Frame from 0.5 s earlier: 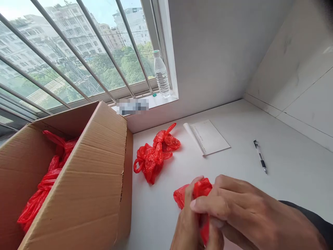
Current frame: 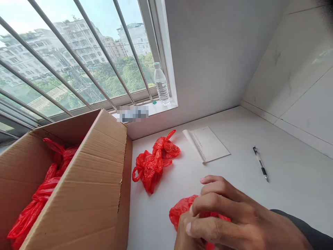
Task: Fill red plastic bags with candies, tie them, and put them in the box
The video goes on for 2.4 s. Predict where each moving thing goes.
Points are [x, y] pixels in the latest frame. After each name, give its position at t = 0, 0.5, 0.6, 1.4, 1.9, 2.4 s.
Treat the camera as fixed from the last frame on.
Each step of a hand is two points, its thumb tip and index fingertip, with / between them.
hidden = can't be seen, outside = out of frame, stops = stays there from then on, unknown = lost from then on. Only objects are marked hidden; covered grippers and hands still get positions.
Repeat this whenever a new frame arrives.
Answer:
red plastic bag: [190, 212] [209, 218] [205, 215] [204, 219] [201, 206] [198, 209]
right hand: [204, 242]/[192, 235] [214, 206]/[211, 207] [215, 225]/[212, 225] [194, 199]/[184, 197] [198, 183]/[197, 187] [215, 178]/[214, 183]

